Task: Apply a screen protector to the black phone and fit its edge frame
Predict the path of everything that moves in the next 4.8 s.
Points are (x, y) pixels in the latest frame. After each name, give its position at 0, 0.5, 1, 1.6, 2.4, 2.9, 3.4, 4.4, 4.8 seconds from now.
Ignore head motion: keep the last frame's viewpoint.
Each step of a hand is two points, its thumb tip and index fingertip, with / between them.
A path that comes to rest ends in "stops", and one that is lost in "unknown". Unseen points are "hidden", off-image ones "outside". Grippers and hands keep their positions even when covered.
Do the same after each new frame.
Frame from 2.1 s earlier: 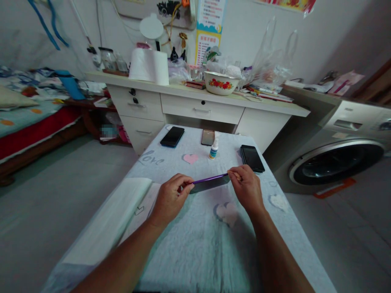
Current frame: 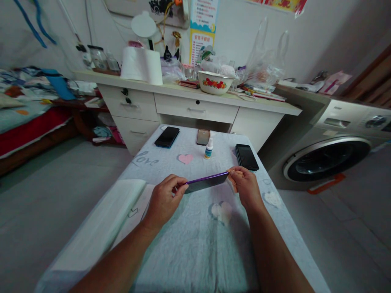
purple-edged smartphone: (206, 181) (206, 182) (206, 183) (205, 182) (203, 183) (197, 184) (195, 184) (212, 179) (194, 185)
small orange scraper: (232, 182) (229, 175) (232, 177) (232, 176) (227, 178) (211, 184) hidden hidden hidden
right hand: (230, 170)/(229, 171) (229, 169)/(228, 168) (227, 176)/(227, 170) (227, 173)/(226, 174) (222, 173)/(220, 174) (209, 179)/(204, 179) (200, 181)/(196, 183) (189, 186)/(182, 188) (200, 183)/(193, 183)

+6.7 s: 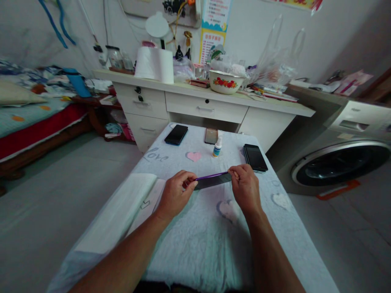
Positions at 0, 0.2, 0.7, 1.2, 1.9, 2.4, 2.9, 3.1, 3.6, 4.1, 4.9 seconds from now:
purple-edged smartphone: (213, 180) (213, 180) (214, 178) (213, 178) (213, 179) (213, 178) (209, 181) (212, 180) (213, 180) (223, 176) (213, 179)
right hand: (232, 171)/(227, 170) (233, 171)/(228, 170) (207, 179)/(200, 180) (208, 181)/(201, 180) (236, 171)/(231, 170) (207, 180)/(201, 178) (216, 177)/(210, 175) (229, 172)/(223, 170) (232, 170)/(227, 169) (201, 183)/(194, 182) (236, 169)/(230, 168)

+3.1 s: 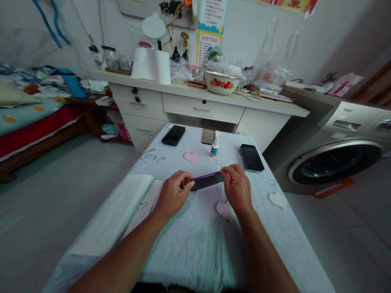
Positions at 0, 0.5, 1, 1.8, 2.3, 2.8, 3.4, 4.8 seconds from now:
purple-edged smartphone: (209, 181) (210, 180) (220, 176) (210, 179) (210, 178) (205, 180) (211, 179) (212, 178)
right hand: (225, 172)/(220, 171) (229, 170)/(224, 169) (197, 184)/(191, 182) (233, 169)/(227, 168) (206, 179)/(198, 178) (208, 177)/(201, 178) (235, 168)/(232, 168) unknown

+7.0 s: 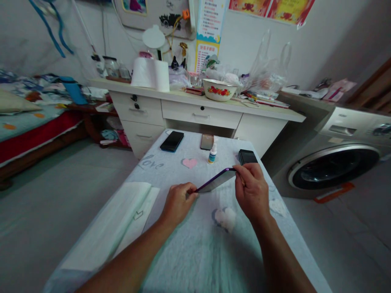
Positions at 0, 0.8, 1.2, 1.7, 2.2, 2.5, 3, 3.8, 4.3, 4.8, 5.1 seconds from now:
purple-edged smartphone: (215, 181) (205, 182) (208, 179) (198, 180) (206, 179) (202, 179) (208, 178) stops
small orange scraper: hidden hidden (224, 174) (222, 177) (220, 179) (213, 183) (224, 176) (231, 173) (229, 177) (230, 176) (225, 180)
left hand: (197, 194)/(198, 195) (199, 183)/(200, 173) (200, 177)/(203, 176) (199, 178)/(202, 176) (201, 178)/(202, 177) (201, 179)/(203, 178) (201, 179)/(203, 178) (200, 178)/(202, 177) (200, 177)/(202, 176) stops
right hand: (240, 174)/(231, 167) (216, 177)/(209, 173) (219, 170)/(215, 165) (206, 181)/(195, 174) (217, 173)/(209, 170) (209, 179)/(201, 175) (221, 172)/(212, 169) (225, 167)/(219, 166) (223, 168)/(221, 169) (224, 166)/(222, 166) (219, 172)/(218, 173)

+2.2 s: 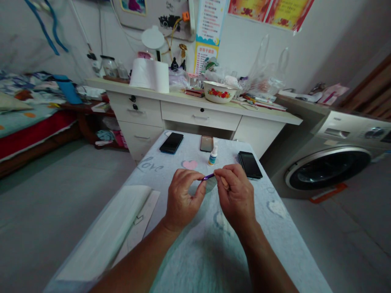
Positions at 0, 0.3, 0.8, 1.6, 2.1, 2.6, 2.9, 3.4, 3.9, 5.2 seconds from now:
purple-edged smartphone: (210, 183) (206, 183) (211, 182) (212, 181) (212, 180) (212, 180) (211, 180) (209, 180) (207, 180) (201, 178)
small orange scraper: (224, 183) (217, 187) (227, 180) (234, 177) (231, 180) (232, 180) (227, 183) (225, 184) (222, 185) hidden
left hand: (204, 182)/(206, 181) (204, 182)/(206, 181) (204, 182)/(206, 182) (204, 182)/(205, 181) (203, 181)/(205, 179) (202, 180)/(203, 178) (201, 179)/(202, 177) (201, 179)/(202, 177) (199, 177)/(199, 175) (188, 173)/(187, 172)
right hand: (220, 177)/(213, 174) (213, 183)/(204, 179) (224, 176)/(215, 173) (228, 171)/(222, 169) (225, 172)/(223, 172) (227, 169)/(225, 169) (221, 175)/(220, 176) (220, 177)/(219, 179) (216, 179)/(216, 180) (218, 187)/(211, 185)

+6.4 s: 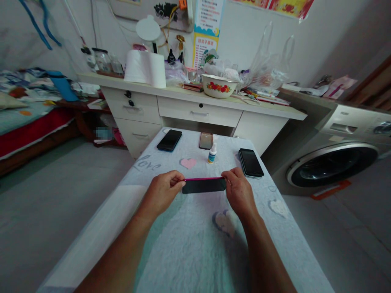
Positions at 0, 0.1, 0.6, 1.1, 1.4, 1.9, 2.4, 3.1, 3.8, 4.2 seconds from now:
left hand: (185, 183)/(187, 184) (186, 183)/(187, 185) (190, 186)/(190, 188) (191, 187)/(191, 189) stops
right hand: (227, 178)/(219, 176) (226, 177)/(221, 174) (232, 174)/(228, 173) (231, 175)/(227, 175) (233, 173)/(231, 173) (229, 175)/(232, 176) (231, 170)/(231, 173) (232, 171)/(230, 173) (233, 172)/(232, 173) (232, 171)/(230, 171)

